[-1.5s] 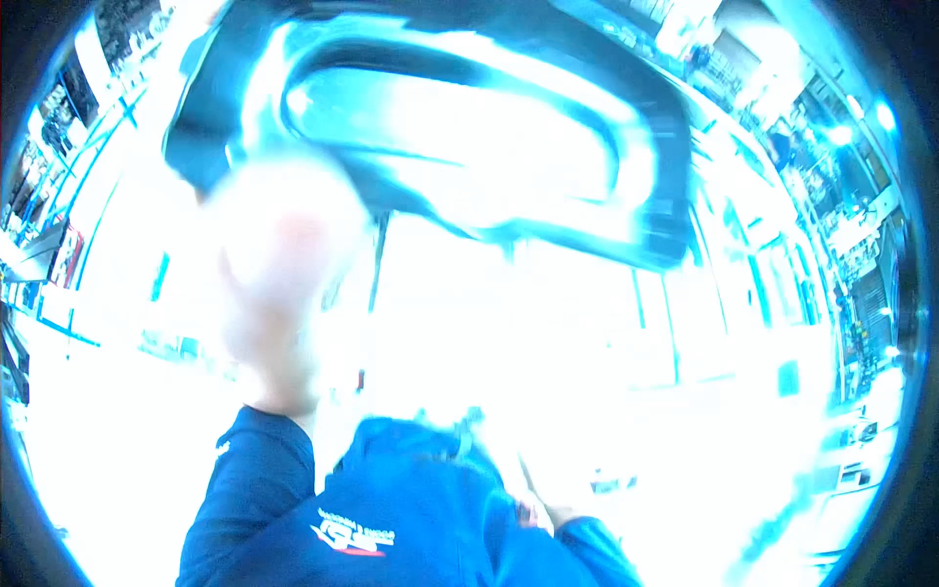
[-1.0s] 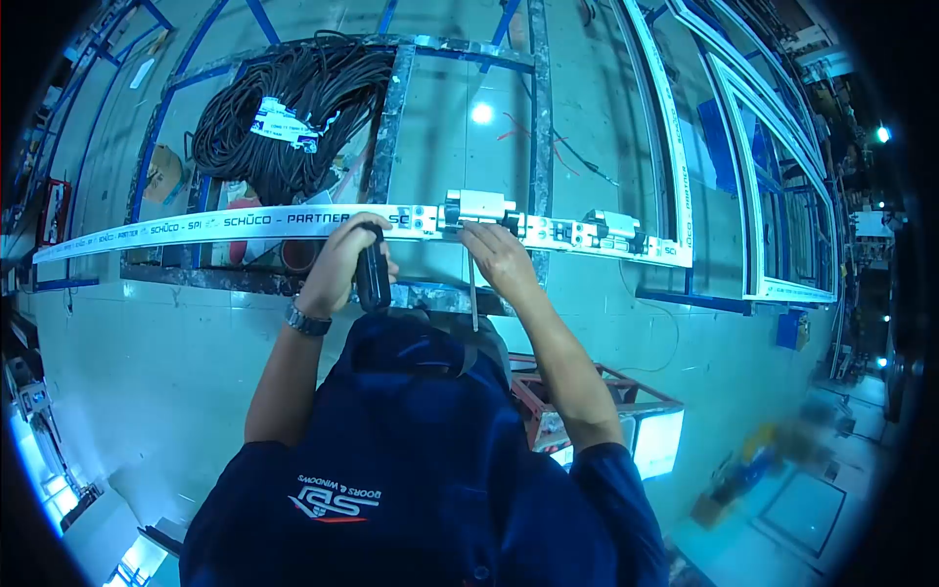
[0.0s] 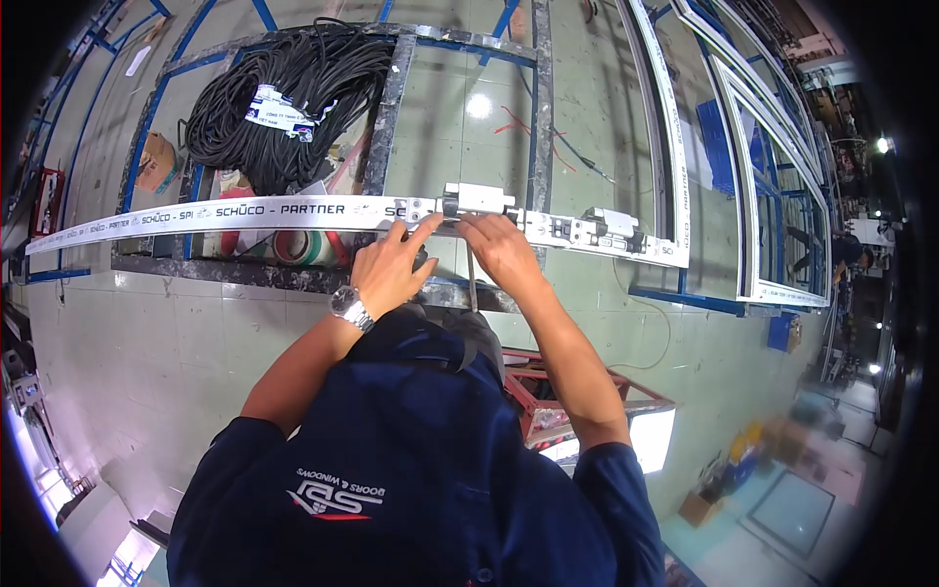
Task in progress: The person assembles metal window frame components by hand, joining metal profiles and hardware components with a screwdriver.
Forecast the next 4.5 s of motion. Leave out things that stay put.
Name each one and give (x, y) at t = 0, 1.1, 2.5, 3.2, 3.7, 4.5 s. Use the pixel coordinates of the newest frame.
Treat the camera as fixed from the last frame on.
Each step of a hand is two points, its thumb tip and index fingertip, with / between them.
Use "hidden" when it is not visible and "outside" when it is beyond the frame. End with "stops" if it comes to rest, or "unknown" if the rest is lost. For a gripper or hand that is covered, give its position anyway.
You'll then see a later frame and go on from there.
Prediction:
black plastic cover: hidden hidden (399, 213) (444, 278) (548, 328) (439, 454)
long metal hex key: (471, 273) (475, 262) (494, 268) (479, 270) (558, 292) hidden
left hand: (431, 264)/(437, 216) (437, 261)/(440, 215) (420, 217)/(411, 186) (458, 236)/(478, 240) (580, 336)/(581, 318) (556, 401)/(569, 393)
right hand: (475, 242)/(464, 226) (473, 239)/(462, 226) (471, 226)/(468, 215) (501, 268)/(482, 280) (554, 345)/(558, 319) (429, 451)/(418, 445)

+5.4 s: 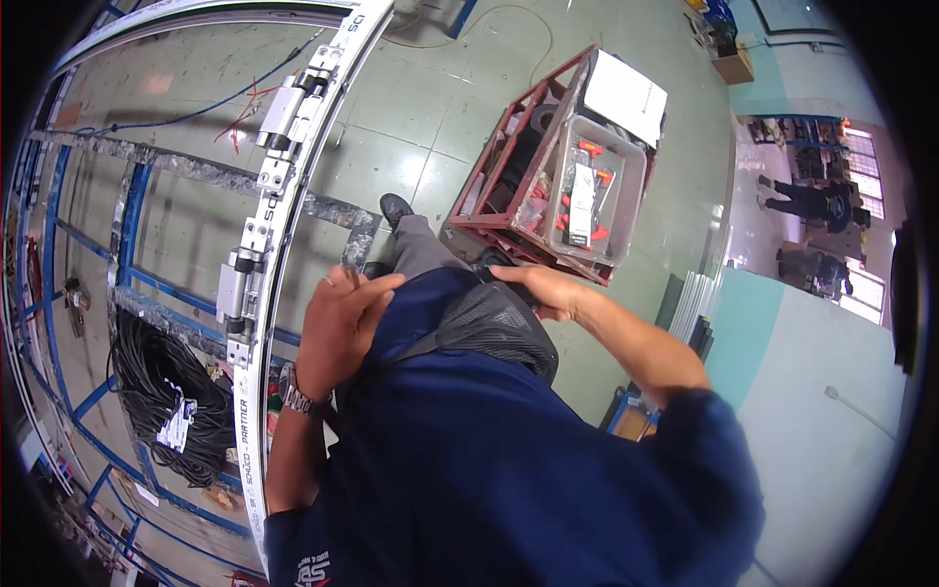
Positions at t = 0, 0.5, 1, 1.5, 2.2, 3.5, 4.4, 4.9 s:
black plastic cover: (496, 266) (508, 228) (559, 342) (554, 356) (531, 252) (553, 334) (519, 326) (503, 338)
long metal hex key: (357, 274) (440, 264) (455, 264) (448, 275) (445, 262) (448, 263) (481, 295) (446, 272)
left hand: (385, 295)/(395, 277) (446, 313)/(445, 290) (454, 311)/(455, 297) (451, 322)/(449, 311) (458, 308)/(455, 296) (448, 320)/(437, 312) (468, 346)/(470, 331) (455, 329)/(454, 312)
right hand: (493, 267)/(489, 294) (500, 245)/(498, 238) (543, 379)/(540, 349) (535, 391)/(533, 367) (503, 293)/(505, 272) (536, 367)/(531, 345) (529, 346)/(538, 300) (521, 365)/(498, 326)

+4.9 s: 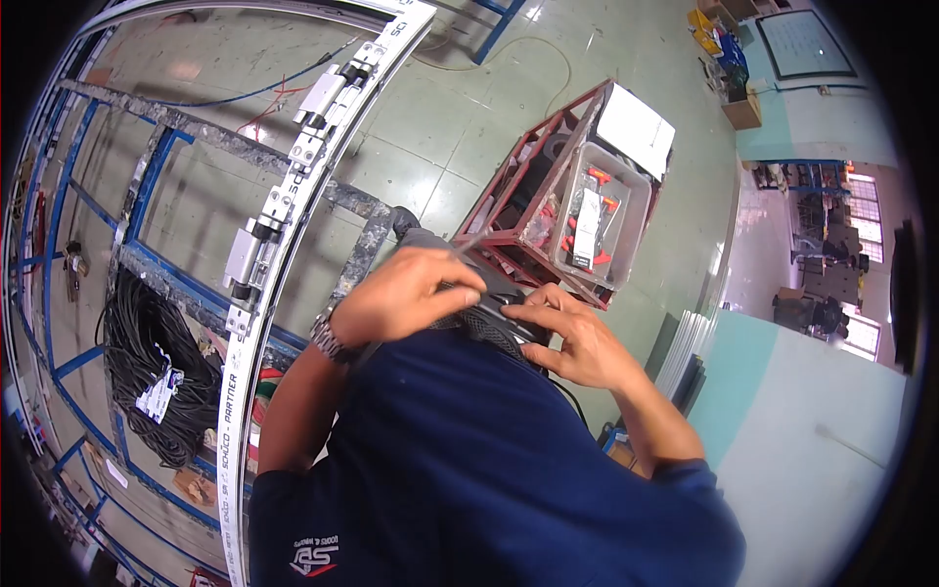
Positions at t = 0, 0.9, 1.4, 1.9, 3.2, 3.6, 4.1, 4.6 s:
long metal hex key: (465, 248) (398, 234) (396, 265) (393, 254) hidden hidden hidden (453, 166)
left hand: (468, 303)/(468, 289) (415, 269)/(414, 264) (414, 312)/(408, 302) (415, 302)/(409, 299) (645, 150)/(652, 127) (670, 164)/(679, 140) (703, 153)/(722, 117) (305, 256)/(308, 247)
right hand: (528, 348)/(509, 307) (484, 308)/(459, 292) (443, 292)/(434, 286) (569, 359)/(567, 354) (264, 123)/(254, 99) (248, 39)/(251, 28) unknown

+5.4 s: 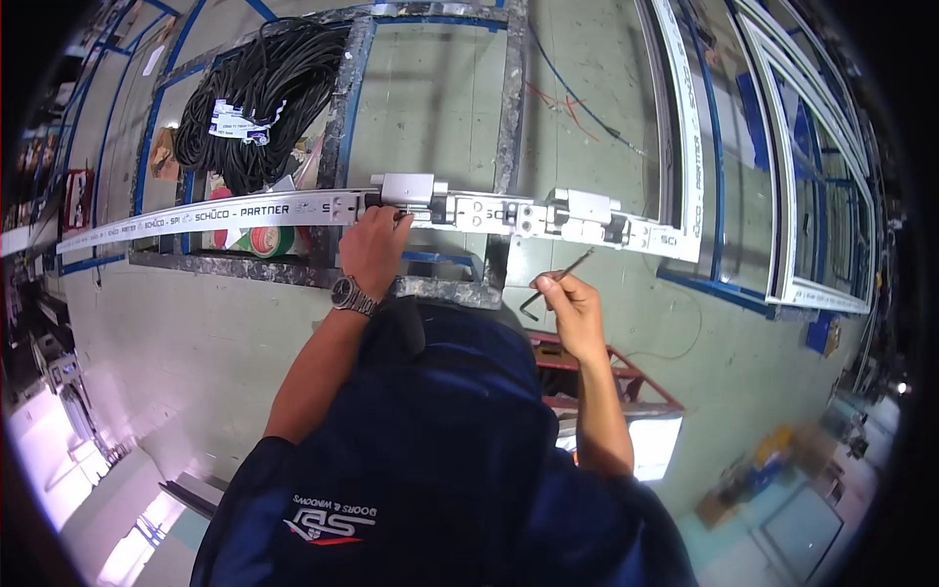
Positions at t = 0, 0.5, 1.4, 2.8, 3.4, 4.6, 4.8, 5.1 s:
long metal hex key: (556, 280) (523, 268) (571, 76) (401, 360) hidden hidden hidden hidden
small metal screw: hidden (379, 248) hidden hidden hidden (219, 274) hidden hidden
left hand: (408, 221)/(395, 215) (377, 256)/(371, 249) (55, 358)/(36, 330) (314, 454)/(318, 459) (254, 442)/(260, 446) (220, 279)/(223, 278) unknown
right hand: (542, 281)/(534, 288) (494, 273)/(494, 267) unknown

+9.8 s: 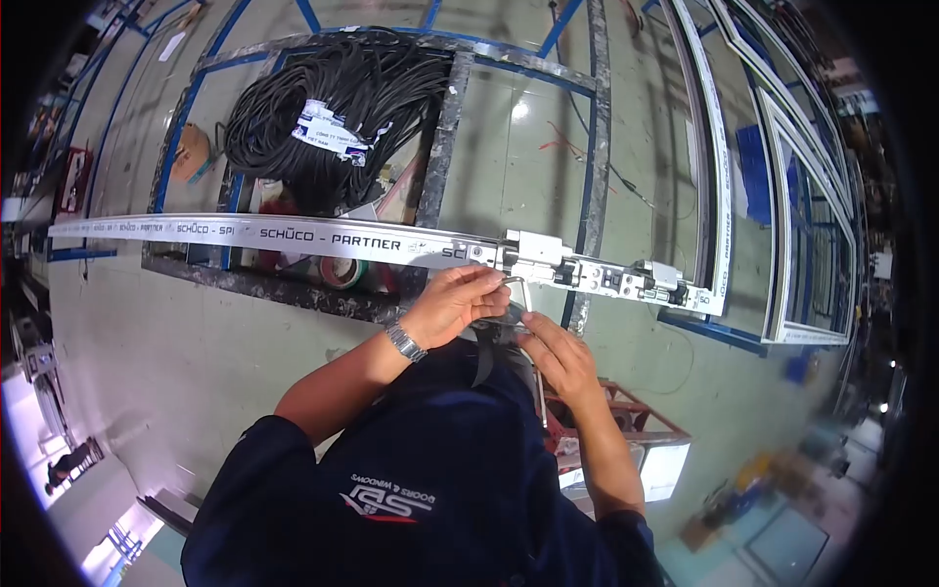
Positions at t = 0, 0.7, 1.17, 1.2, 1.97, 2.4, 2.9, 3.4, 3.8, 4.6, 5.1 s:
long metal hex key: (534, 349) (527, 351) (532, 338) (536, 338) (541, 295) (544, 269) (536, 235) (547, 223) (533, 284) (564, 245) (580, 271)
left hand: (492, 277)/(501, 280) (501, 292)/(503, 281) (514, 279)/(514, 274) (515, 279)/(515, 274) (511, 286)/(516, 271) (514, 292)/(520, 278) (518, 294)/(517, 285) (516, 291)/(516, 282) (516, 292)/(519, 280) (515, 293)/(519, 280) (523, 296)/(524, 285)
right hand: (527, 347)/(526, 338) (520, 321)/(519, 304) (528, 309)/(529, 294) (528, 308)/(531, 293) (526, 312)/(526, 294) (533, 283)/(538, 282) (529, 235)/(534, 241) (538, 251)/(544, 253) (533, 288)/(541, 284) (545, 264)/(542, 267) (557, 282)/(549, 277)

